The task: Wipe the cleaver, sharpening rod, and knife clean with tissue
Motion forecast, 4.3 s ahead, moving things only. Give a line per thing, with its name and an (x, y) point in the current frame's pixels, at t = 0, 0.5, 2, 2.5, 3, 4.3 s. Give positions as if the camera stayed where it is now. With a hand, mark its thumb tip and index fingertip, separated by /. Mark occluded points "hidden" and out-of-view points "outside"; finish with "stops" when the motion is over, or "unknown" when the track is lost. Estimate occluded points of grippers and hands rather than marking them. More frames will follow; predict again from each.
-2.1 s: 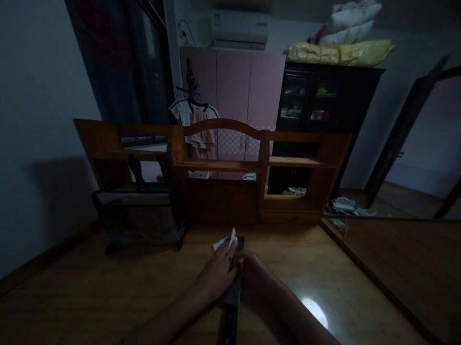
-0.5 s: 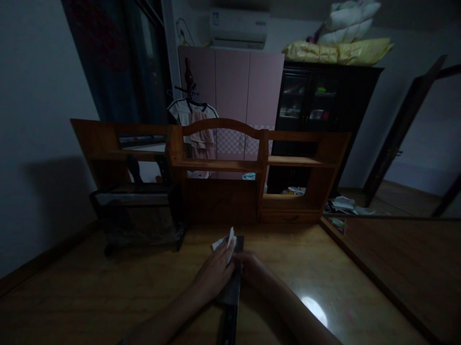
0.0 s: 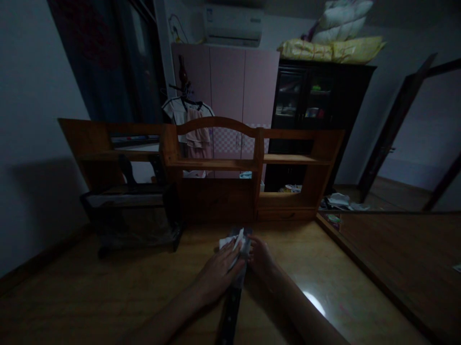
steel cleaver with black handle: (233, 267) (235, 252) (236, 257) stops
white tissue: (233, 243) (245, 253) (253, 278) (249, 278) (252, 284) (243, 279)
left hand: (242, 263)/(245, 243) (250, 282)/(260, 262) (247, 277)/(250, 289) (248, 282)/(252, 291) (248, 275)/(248, 293) (246, 292)/(247, 300)

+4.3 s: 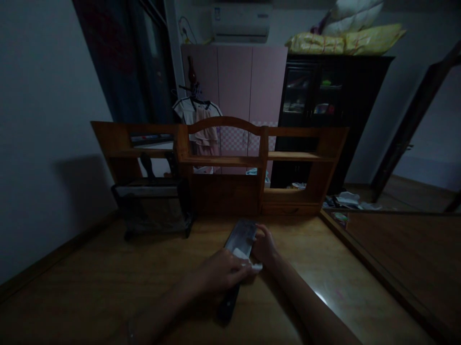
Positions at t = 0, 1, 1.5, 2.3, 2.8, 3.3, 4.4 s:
steel cleaver with black handle: (239, 245) (237, 250) (238, 256) (238, 255) (238, 250) (238, 255) (268, 258)
white tissue: (246, 260) (242, 263) (232, 289) (231, 289) (235, 267) (228, 285) (244, 304)
left hand: (249, 269)/(250, 277) (252, 290)/(263, 270) (235, 320)/(250, 295) (232, 318)/(247, 290) (242, 290)/(253, 268) (229, 314)/(243, 287) (248, 343)/(263, 311)
right hand: (256, 225)/(250, 231) (256, 227)/(253, 232) (256, 226)/(253, 232) (256, 226)/(252, 230) (256, 227)/(253, 232) (257, 227)/(254, 232) (263, 223)/(265, 234)

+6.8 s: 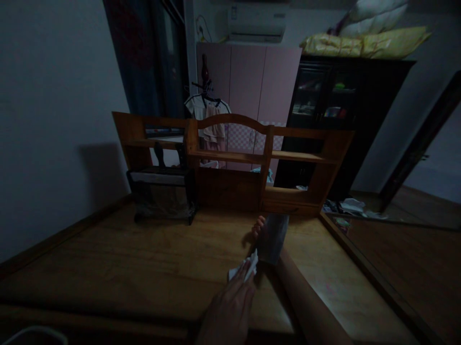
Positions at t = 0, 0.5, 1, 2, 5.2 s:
white tissue: (245, 269) (244, 272) (242, 277) (244, 274) (263, 279)
left hand: (250, 292)/(261, 271) (246, 298)/(260, 274) (245, 301)/(256, 276) (244, 303)/(258, 280) (256, 290)/(273, 282)

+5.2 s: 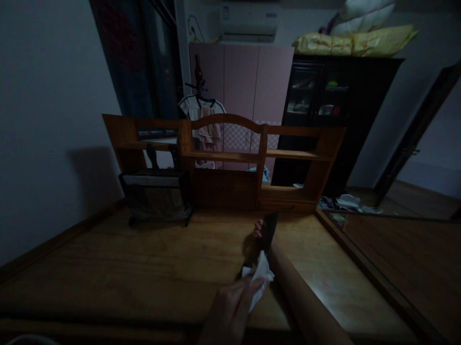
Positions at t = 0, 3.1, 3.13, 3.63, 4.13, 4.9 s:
steel cleaver with black handle: (267, 241) hidden hidden hidden (243, 240) (242, 246)
white tissue: (259, 277) (255, 264) (255, 263) (254, 262) (246, 255) (162, 217)
left hand: (251, 288)/(268, 279) (253, 287)/(260, 272) (252, 288)/(260, 271) (251, 287)/(260, 271) (247, 278)/(260, 264) (155, 221)/(162, 211)

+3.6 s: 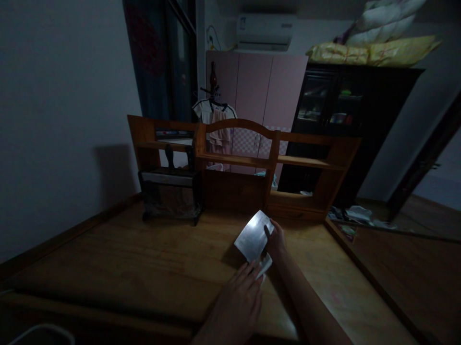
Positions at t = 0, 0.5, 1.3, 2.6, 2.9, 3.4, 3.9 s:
steel cleaver with black handle: hidden (252, 243) (250, 249) (245, 226) (239, 222) (172, 112) (177, 137)
white tissue: (264, 266) (256, 258) (183, 214) (198, 247) stops
left hand: (260, 292)/(270, 276) (257, 282)/(270, 269) (174, 218)/(179, 209) unknown

